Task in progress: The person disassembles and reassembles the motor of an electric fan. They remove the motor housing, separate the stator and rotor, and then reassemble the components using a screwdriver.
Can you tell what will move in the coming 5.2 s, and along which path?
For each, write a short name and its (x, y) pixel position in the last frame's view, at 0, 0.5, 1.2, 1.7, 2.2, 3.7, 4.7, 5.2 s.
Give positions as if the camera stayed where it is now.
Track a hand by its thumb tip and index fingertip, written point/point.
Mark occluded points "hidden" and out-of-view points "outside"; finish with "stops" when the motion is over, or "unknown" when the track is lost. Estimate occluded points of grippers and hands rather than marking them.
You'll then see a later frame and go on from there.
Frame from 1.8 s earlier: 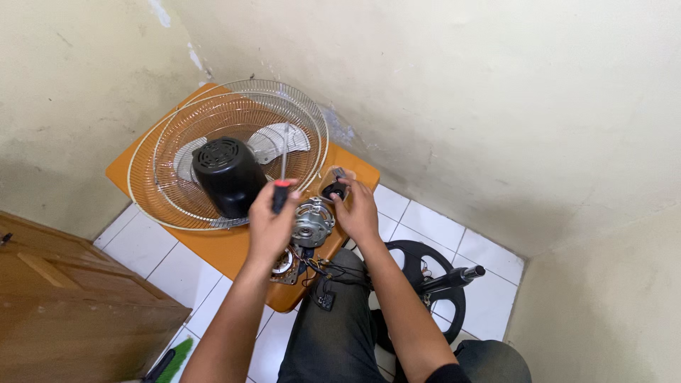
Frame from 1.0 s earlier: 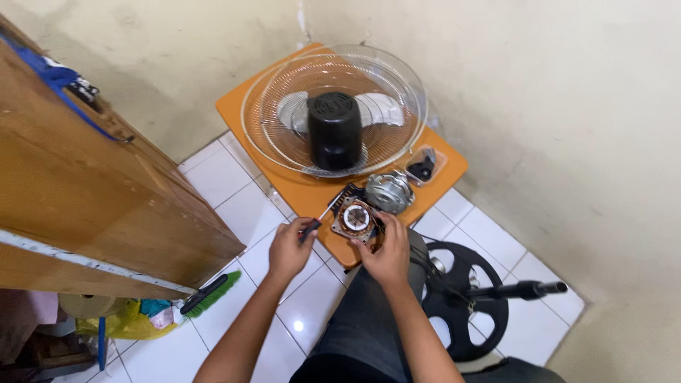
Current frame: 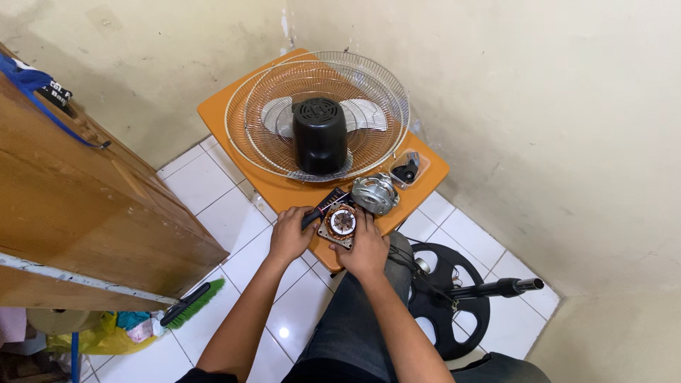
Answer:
screwdriver with black and red handle: (319, 212) (318, 214) (317, 215) (304, 225) stops
stator with copper windings: (340, 224) (348, 230) (362, 241) (403, 249) (449, 269) (452, 280) (329, 233) (332, 235)
rotor with steel shaft: (342, 222) (350, 227) (367, 237) (419, 248) (466, 272) (484, 295) (369, 228) (365, 231)
left hand: (316, 226)/(310, 209) (314, 226)/(312, 212) (316, 226)/(307, 208) (398, 260)/(386, 221) (443, 270)/(440, 240) (446, 272)/(444, 244) (306, 223)/(320, 216) (314, 224)/(324, 216)
right hand: (330, 248)/(360, 207) (334, 253)/(368, 215) (347, 265)/(371, 231) (391, 272)/(417, 234) (458, 298)/(464, 261) (501, 295)/(492, 281) (359, 237)/(372, 224) (355, 243)/(369, 232)

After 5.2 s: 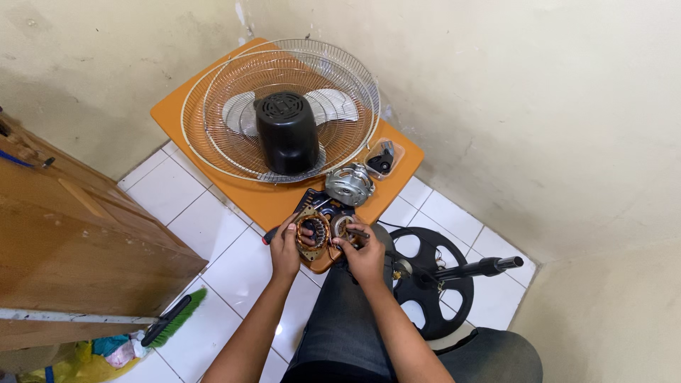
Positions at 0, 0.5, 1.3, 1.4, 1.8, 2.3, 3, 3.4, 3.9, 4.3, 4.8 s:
screwdriver with black and red handle: (271, 234) (271, 234) (288, 224) (288, 223) (285, 224) (267, 221) (344, 238) (414, 256) (460, 274) (452, 283) (454, 274)
black fan stand with pole and round base: (445, 277) (445, 277) (445, 277) (445, 277) (445, 277) (445, 277) (445, 277) (445, 277) (460, 278) (463, 276) (458, 279)
left hand: (292, 223)/(301, 214) (296, 219)/(295, 213) (286, 230)/(286, 218) (284, 230)/(285, 219) (275, 233)/(277, 218) (262, 232)/(260, 222) (335, 247)/(337, 235) (403, 268)/(402, 249) (458, 281)/(457, 273) (449, 289)/(448, 283) (446, 287)/(448, 271)
right hand: (335, 239)/(349, 227) (352, 230)/(355, 222) (361, 222)/(360, 218) (360, 222)/(359, 217) (361, 220)/(359, 217) (350, 226)/(373, 211) (380, 233)/(401, 218) (480, 261)/(509, 256) (470, 267)/(497, 250) (465, 269)/(493, 255) (468, 272)/(500, 262)

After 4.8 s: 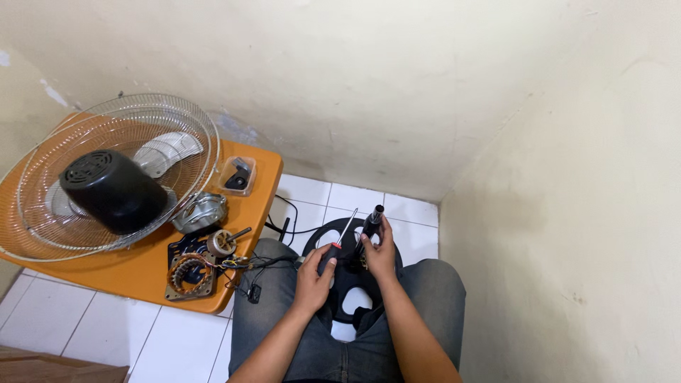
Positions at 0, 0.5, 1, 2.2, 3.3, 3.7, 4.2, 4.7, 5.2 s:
screwdriver with black and red handle: (335, 247) (222, 263) (175, 260) (177, 270) stops
black fan stand with pole and round base: (361, 247) (343, 260) (343, 260) (343, 260) (362, 241) stops
left hand: (332, 261)/(331, 247) (223, 274)/(216, 257) (171, 273)/(167, 257) (306, 256)/(305, 247) (372, 230)/(371, 210) (373, 229)/(369, 209) (346, 226)/(350, 205) (375, 222)/(377, 204) (377, 221)/(376, 207)
right hand: (361, 237)/(383, 216) (328, 250)/(341, 226) (216, 298)/(211, 271) (370, 220)/(401, 194) (365, 234)/(367, 220) (365, 229)/(369, 214) (353, 219)/(361, 221) (360, 226)/(359, 227) (361, 226)/(360, 215)

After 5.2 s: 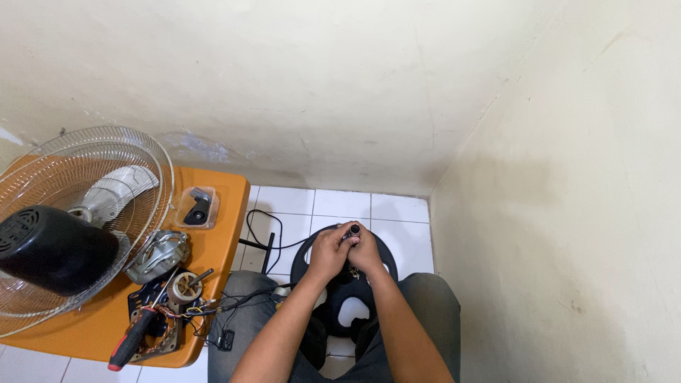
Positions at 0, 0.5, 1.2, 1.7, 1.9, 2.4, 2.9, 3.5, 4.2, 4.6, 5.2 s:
left hand: (357, 238)/(355, 223) (331, 246)/(334, 220) (339, 251)/(336, 231) (359, 243)/(354, 241) (359, 247)/(351, 245) (364, 242)/(362, 235) (362, 248)/(360, 242) (365, 250)/(365, 244) (359, 234)/(360, 235) (366, 247)/(363, 234) (364, 250)/(364, 237)
right hand: (345, 240)/(343, 229) (330, 239)/(348, 235) (339, 238)/(348, 229) (337, 233)/(346, 237) (338, 235)/(346, 238) (328, 238)/(350, 230) (337, 238)/(342, 237) (335, 242)/(346, 217) (337, 229)/(347, 234) (338, 234)/(348, 235) (339, 239)/(345, 237)

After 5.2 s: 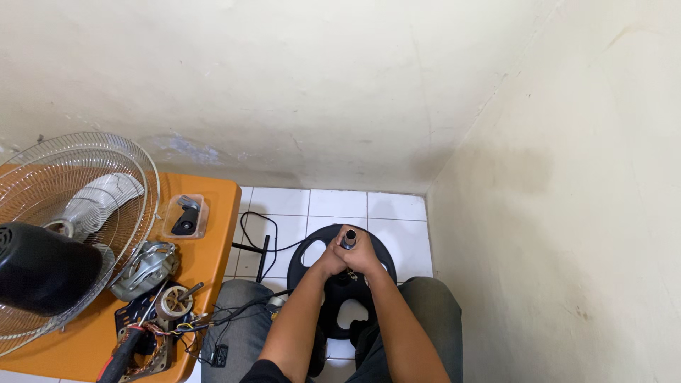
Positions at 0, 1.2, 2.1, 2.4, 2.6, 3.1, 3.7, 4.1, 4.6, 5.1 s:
left hand: (360, 255)/(360, 241) (354, 249)/(351, 242) (358, 251)/(359, 242) (358, 255)/(358, 241) (365, 252)/(355, 233) (363, 240)/(357, 241) (364, 247)/(359, 241) (363, 237)/(352, 234) (360, 244)/(358, 243) (364, 252)/(360, 248)
right hand: (334, 245)/(340, 243) (340, 230)/(346, 246) (333, 231)/(345, 245) (333, 233)/(345, 240) (381, 220)/(362, 217) (382, 237)/(353, 236) (376, 235)/(347, 231) (330, 259)/(334, 249) (329, 255)/(334, 248) (332, 253)/(336, 248)

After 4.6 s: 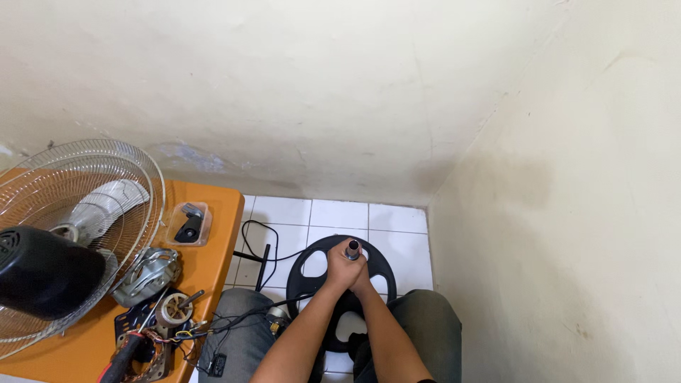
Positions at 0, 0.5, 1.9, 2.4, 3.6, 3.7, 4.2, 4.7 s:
left hand: (363, 253)/(360, 252) (366, 261)/(362, 257) (361, 273)/(369, 242) (370, 258)/(360, 258) (370, 246)/(350, 232) (365, 244)/(357, 241) (363, 254)/(358, 253) (361, 263)/(358, 248)

